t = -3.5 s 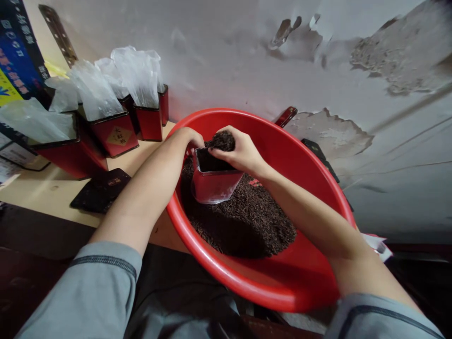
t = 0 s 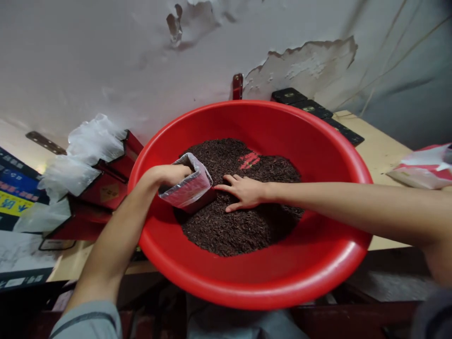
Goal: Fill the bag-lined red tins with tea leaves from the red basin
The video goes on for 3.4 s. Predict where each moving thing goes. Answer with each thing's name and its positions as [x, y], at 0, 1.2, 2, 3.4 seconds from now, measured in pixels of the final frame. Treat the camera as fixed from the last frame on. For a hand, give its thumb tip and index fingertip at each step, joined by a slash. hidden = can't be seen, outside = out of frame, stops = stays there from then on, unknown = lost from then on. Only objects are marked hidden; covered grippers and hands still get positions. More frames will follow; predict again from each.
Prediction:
handful of dark tea leaves: hidden [210, 191] [169, 175] [174, 178]
right hand: [225, 210]/[215, 185] [205, 202]/[202, 196] [167, 182]/[158, 178] [168, 181]/[175, 181]

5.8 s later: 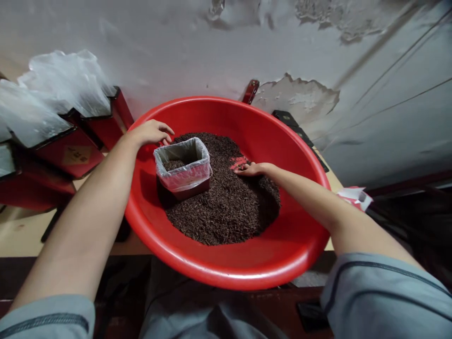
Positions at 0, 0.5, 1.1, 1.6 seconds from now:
bag-lined red tin: [184, 169] [184, 169] [192, 186] [186, 184]
handful of dark tea leaves: hidden [237, 151] [201, 126] [191, 140]
left hand: [172, 141]/[177, 137] [185, 146]/[187, 147] [182, 165]/[185, 164] [176, 161]/[176, 161]

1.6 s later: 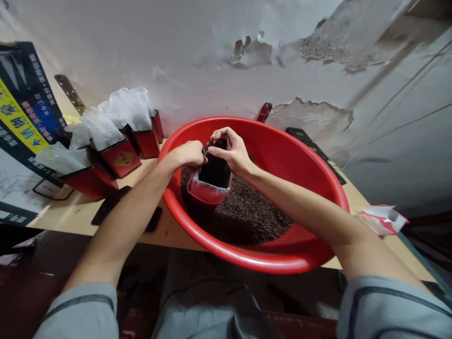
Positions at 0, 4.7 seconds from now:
right hand: [207, 149]/[217, 140] [236, 177]/[235, 166]

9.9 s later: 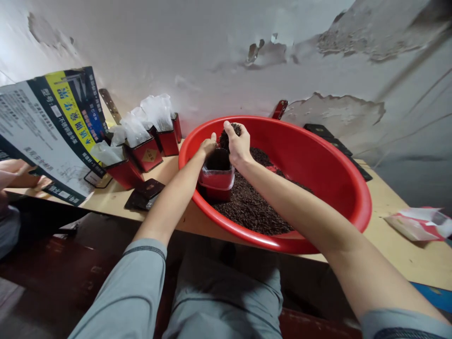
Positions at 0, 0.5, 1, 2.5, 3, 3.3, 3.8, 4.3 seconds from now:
handful of dark tea leaves: [228, 137] hidden hidden hidden hidden hidden [249, 151] [223, 144]
right hand: [226, 118]/[227, 127] [238, 129]/[235, 132] [232, 186]/[242, 187] [216, 130]/[217, 138] [239, 179]/[247, 176] [236, 188]/[240, 184] [245, 133]/[243, 145] [225, 130]/[222, 136]

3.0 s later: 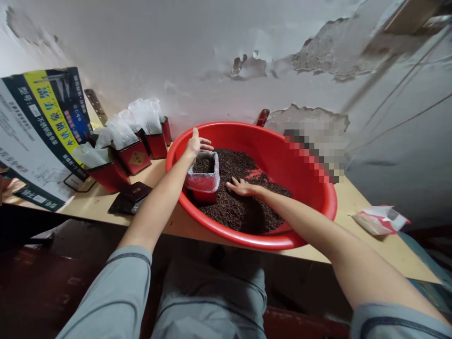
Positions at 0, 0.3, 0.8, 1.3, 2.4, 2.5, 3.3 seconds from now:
handful of dark tea leaves: hidden hidden [234, 156] [210, 149] hidden hidden [209, 145]
right hand: [226, 183]/[234, 179] [224, 192]/[227, 187] [230, 140]/[228, 150] [211, 136]/[209, 142] [224, 187]/[230, 194] [224, 185]/[231, 192] [207, 120]/[209, 139]

